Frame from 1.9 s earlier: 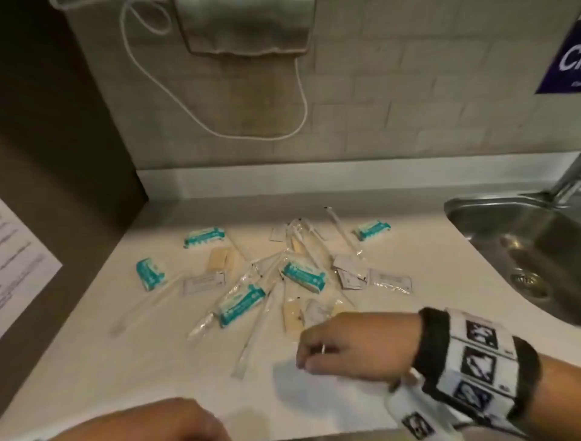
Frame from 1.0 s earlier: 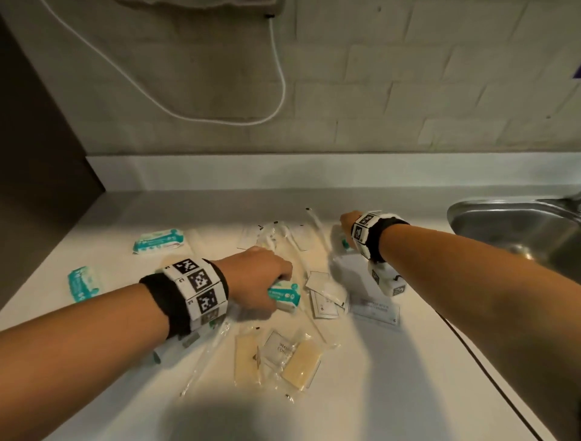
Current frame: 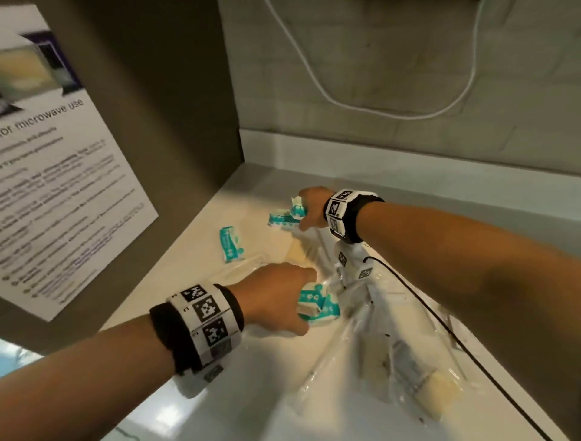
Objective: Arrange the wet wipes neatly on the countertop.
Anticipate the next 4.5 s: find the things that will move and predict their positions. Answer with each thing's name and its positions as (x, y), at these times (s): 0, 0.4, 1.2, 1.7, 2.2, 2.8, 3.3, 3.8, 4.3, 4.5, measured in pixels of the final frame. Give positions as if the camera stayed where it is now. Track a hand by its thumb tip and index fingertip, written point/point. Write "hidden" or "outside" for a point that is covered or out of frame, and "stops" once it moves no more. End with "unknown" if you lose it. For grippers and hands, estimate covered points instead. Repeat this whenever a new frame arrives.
teal wet wipe packet: (298, 207) (277, 205) (256, 201) (255, 192) (248, 205) (248, 206) (235, 201) (223, 198) stops
teal wet wipe packet: (282, 218) (269, 219) (257, 217) (252, 217) (251, 219) (244, 220) (232, 213) (221, 210) stops
teal wet wipe packet: (231, 243) (231, 243) (244, 235) (242, 225) (236, 228) (234, 231) (224, 224) (217, 222) stops
teal wet wipe packet: (325, 309) (240, 229) (241, 228) (237, 237) (230, 243) (231, 245) (226, 239) stops
teal wet wipe packet: (310, 299) (228, 214) (228, 219) (221, 243) (212, 253) stops
left hand: (310, 323)/(312, 290) (230, 241)/(232, 219) (236, 235)/(232, 217) (223, 260)/(230, 237) (205, 265)/(217, 238) (208, 268)/(214, 246) (210, 262)/(216, 241) (192, 253)/(216, 229) stops
right hand: (299, 227)/(302, 203) (276, 227)/(284, 206) (256, 225)/(263, 203) (244, 200)/(269, 176) (248, 212)/(258, 200) (245, 224)/(255, 205) (236, 218)/(243, 199) (224, 216)/(231, 206) stops

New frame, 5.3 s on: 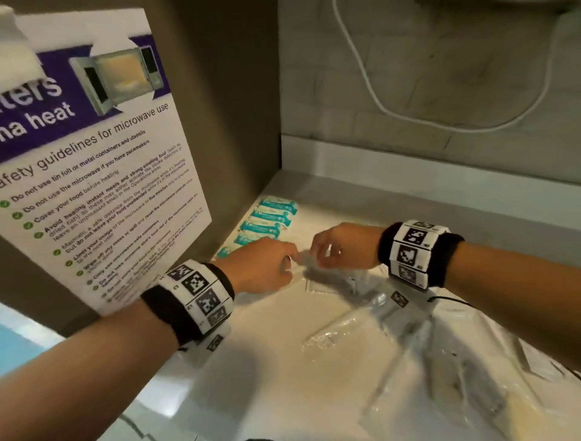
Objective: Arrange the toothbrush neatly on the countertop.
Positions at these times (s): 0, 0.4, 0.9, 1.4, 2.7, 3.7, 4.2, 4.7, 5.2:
wrapped white toothbrush: hidden (453, 271) (453, 271) hidden (484, 244) (518, 251) (418, 260) (289, 217) (311, 231)
wrapped white toothbrush: hidden (483, 281) (483, 281) hidden (499, 273) (556, 258) (454, 268) (300, 220) (321, 234)
wrapped white toothbrush: hidden (530, 282) (530, 282) (530, 282) (510, 262) (579, 259) (452, 265) (306, 220) (328, 235)
wrapped white toothbrush: (395, 373) (395, 373) (378, 391) (441, 266) (522, 267) outside (455, 264) (311, 221) (333, 236)
wrapped white toothbrush: (345, 327) (334, 332) (366, 367) (433, 256) (526, 266) (579, 255) (454, 253) (318, 217) (342, 232)
wrapped cream comb: (292, 264) (293, 275) (314, 251) (385, 236) (382, 242) stops
white shampoo sachet: (329, 285) (329, 285) (329, 285) (329, 285) (329, 285) (329, 285) (331, 285) (334, 285) (361, 290)
wrapped beige soap bar: hidden (352, 259) (352, 259) (352, 259) (352, 259) (352, 259) (351, 259) (350, 259) (383, 274)
left hand: (289, 270)/(298, 258) (281, 295)/(283, 270) (319, 269)/(311, 256) (392, 250)/(387, 253) (491, 254)/(466, 244) (532, 248)/(544, 246) (471, 286)/(438, 250) (321, 229)/(309, 212) (341, 240)/(325, 224)
right hand: (320, 260)/(312, 256) (347, 325)/(335, 313) (391, 385)/(366, 349) (447, 282)/(454, 275) (520, 287)/(532, 277) (562, 249)/(552, 264) (447, 256)/(423, 259) (321, 276)/(333, 239) (353, 290)/(355, 265)

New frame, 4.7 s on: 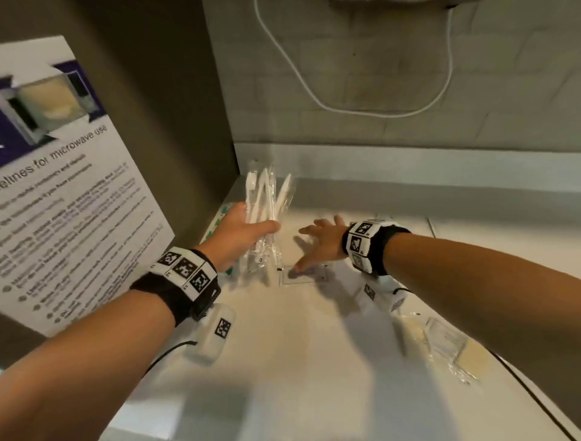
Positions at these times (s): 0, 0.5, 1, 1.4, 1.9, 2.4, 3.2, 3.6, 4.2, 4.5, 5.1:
wrapped white toothbrush: (251, 218) (273, 228) (335, 235) (336, 237) (322, 234) (315, 235) (305, 251) (309, 248) (283, 241) (288, 246) (294, 240)
wrapped white toothbrush: (260, 218) (280, 228) (357, 239) (367, 241) (342, 233) (327, 232) (324, 245) (324, 245) (324, 245) (324, 245) (313, 244)
wrapped white toothbrush: (267, 218) (290, 229) (347, 235) (348, 237) (333, 239) (330, 249) stops
wrapped white toothbrush: (271, 218) (296, 229) (354, 235) (354, 237) (339, 241) (337, 249) (339, 255) (339, 255) (336, 258) (336, 260) (345, 197)
wrapped white toothbrush: (279, 214) (303, 224) (363, 233) (364, 233) (347, 242) (345, 250) (352, 219) (356, 249) (361, 224) stops
white shampoo sachet: (304, 275) (331, 275) (396, 294) (411, 299) stops
wrapped beige soap bar: (318, 249) (350, 258) hidden hidden hidden hidden hidden hidden hidden hidden hidden
left hand: (282, 224)/(270, 210) (303, 231)/(287, 220) (360, 241)/(340, 224) (363, 243)/(340, 227) (348, 248)/(331, 233) (328, 243)/(315, 247) (312, 251)/(315, 253) (310, 252)/(306, 253) (289, 229)/(280, 225) (293, 241)/(280, 234) (309, 249)/(303, 239)
right hand: (290, 268)/(298, 232) (324, 276)/(323, 254) (397, 298)/(381, 278) (368, 254)/(369, 225) (335, 236)/(347, 242) (342, 243)/(344, 249) (350, 221)/(353, 217) (368, 241)/(360, 242) (352, 261)/(332, 256) (346, 268)/(329, 266) (347, 182)/(351, 182)

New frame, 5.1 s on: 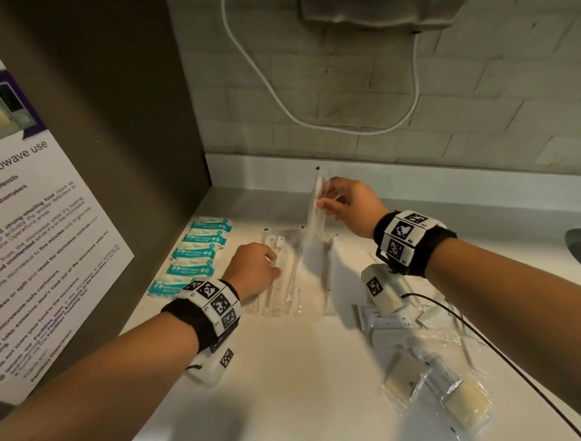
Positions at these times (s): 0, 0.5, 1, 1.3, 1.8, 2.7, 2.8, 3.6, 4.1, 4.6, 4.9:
wrapped white toothbrush: (264, 259) (266, 237) (264, 238) (261, 263) (240, 258) (246, 239) (246, 238) (246, 250) stops
wrapped white toothbrush: (276, 273) (282, 266) (278, 272) (271, 273) (255, 269) (269, 274) (268, 274) (259, 261) (258, 254) (263, 251) (263, 251)
wrapped white toothbrush: (295, 271) (299, 269) (295, 270) (298, 244) (296, 243) (286, 270) (285, 271) (278, 271) (278, 270) (279, 269) (285, 253)
wrapped white toothbrush: (314, 218) (325, 230) (312, 270) (318, 241) stops
wrapped white toothbrush: (330, 275) (330, 275) (330, 275) (330, 275) (330, 275) (330, 275) (330, 275) (330, 275) (330, 275) (330, 275) (332, 242)
left hand: (279, 267)/(274, 257) (302, 280)/(309, 260) (296, 278)/(298, 259) (269, 283)/(268, 257) (242, 281)/(245, 261) (268, 275)/(265, 257) (263, 276)/(263, 262) (269, 295)/(273, 262) (267, 293)/(271, 259) (267, 291)/(272, 258) (286, 273)/(290, 242)
right hand: (317, 201)/(321, 202) (330, 208)/(332, 201) (309, 255)/(318, 232) (271, 285)/(276, 257) (253, 289)/(259, 266) (278, 290)/(290, 263) (277, 291)/(288, 262) (270, 292)/(283, 263) (270, 291)/(283, 261) (273, 289)/(287, 264) (289, 279)/(301, 244)

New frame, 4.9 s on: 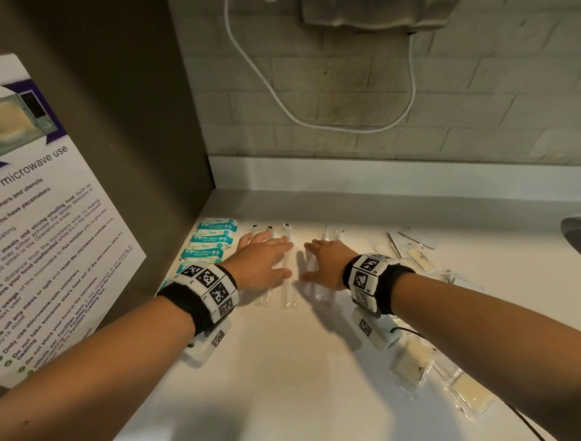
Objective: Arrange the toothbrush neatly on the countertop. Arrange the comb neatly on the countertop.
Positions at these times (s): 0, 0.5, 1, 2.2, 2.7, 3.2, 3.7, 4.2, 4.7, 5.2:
wrapped white toothbrush: (325, 236) (326, 264) (316, 263) (315, 266) (324, 261) (333, 255) stops
wrapped white toothbrush: (339, 236) (343, 267) (335, 268) (333, 269) (339, 263) (346, 256) stops
wrapped cream comb: (387, 256) (387, 256) (387, 256) (387, 256) (387, 256) (400, 269) (415, 282) (425, 289) (416, 290) (396, 233)
wrapped cream comb: hidden hidden hidden hidden hidden (460, 309) (464, 317) (472, 301) (476, 280) (443, 287)
left hand: (295, 268)/(297, 239) (326, 289)/(326, 259) (319, 292)/(316, 263) (318, 296)/(312, 271) (397, 255)/(365, 266) (444, 277)/(401, 269) (434, 288)/(412, 280) (437, 285)/(427, 285) (432, 289)/(424, 286) (404, 260)/(386, 259)
right hand: (299, 274)/(307, 240) (336, 301)/(339, 259) (330, 300)/(330, 264) (328, 302)/(330, 267) (434, 285)/(433, 266) (480, 299)/(473, 284) (460, 299)/(458, 276) (467, 282)/(460, 252) (461, 259)/(454, 238) (443, 306)/(438, 295)

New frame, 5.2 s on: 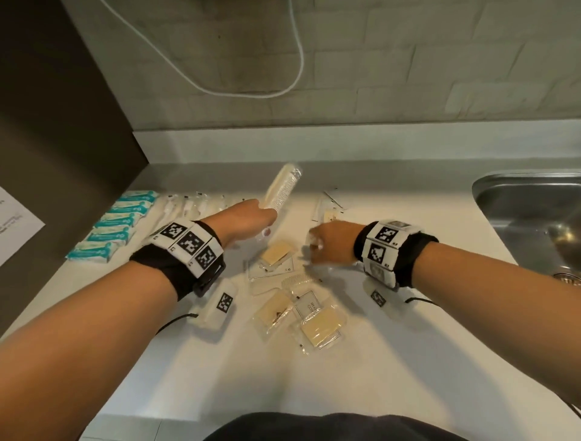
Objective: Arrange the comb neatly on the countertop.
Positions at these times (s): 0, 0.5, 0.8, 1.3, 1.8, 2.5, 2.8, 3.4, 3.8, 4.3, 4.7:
wrapped cream comb: (279, 194) (293, 211) (306, 219) (313, 222) (271, 153) (250, 158) (226, 164) (245, 189) (270, 199) (267, 202) (267, 203)
wrapped cream comb: (313, 242) (313, 243) (346, 192) (341, 184) (317, 187) (261, 183) (237, 185) (249, 213) (278, 224) (286, 239) (302, 240)
wrapped beige soap bar: (276, 254) (276, 254) (276, 254) (276, 254) (276, 254) (276, 254) (276, 254) (298, 272) (313, 269) stops
left hand: (271, 217)/(267, 218) (299, 238)/(287, 233) (317, 274)/(296, 246) (314, 274)/(300, 251) (279, 179)/(267, 172) (277, 186)/(263, 177) (246, 194)/(239, 187) (255, 218)/(246, 209) (288, 226)/(271, 216) (289, 228)/(278, 225) (274, 238)/(264, 225)
right hand: (307, 258)/(314, 249) (339, 246)/(346, 235) (360, 222)/(368, 214) (346, 209)/(353, 195) (330, 194)/(334, 196) (261, 138)/(261, 153) (234, 140)/(240, 152) (283, 286)/(288, 262) (275, 247)/(297, 235) (286, 224)/(289, 222) (299, 229)/(305, 231)

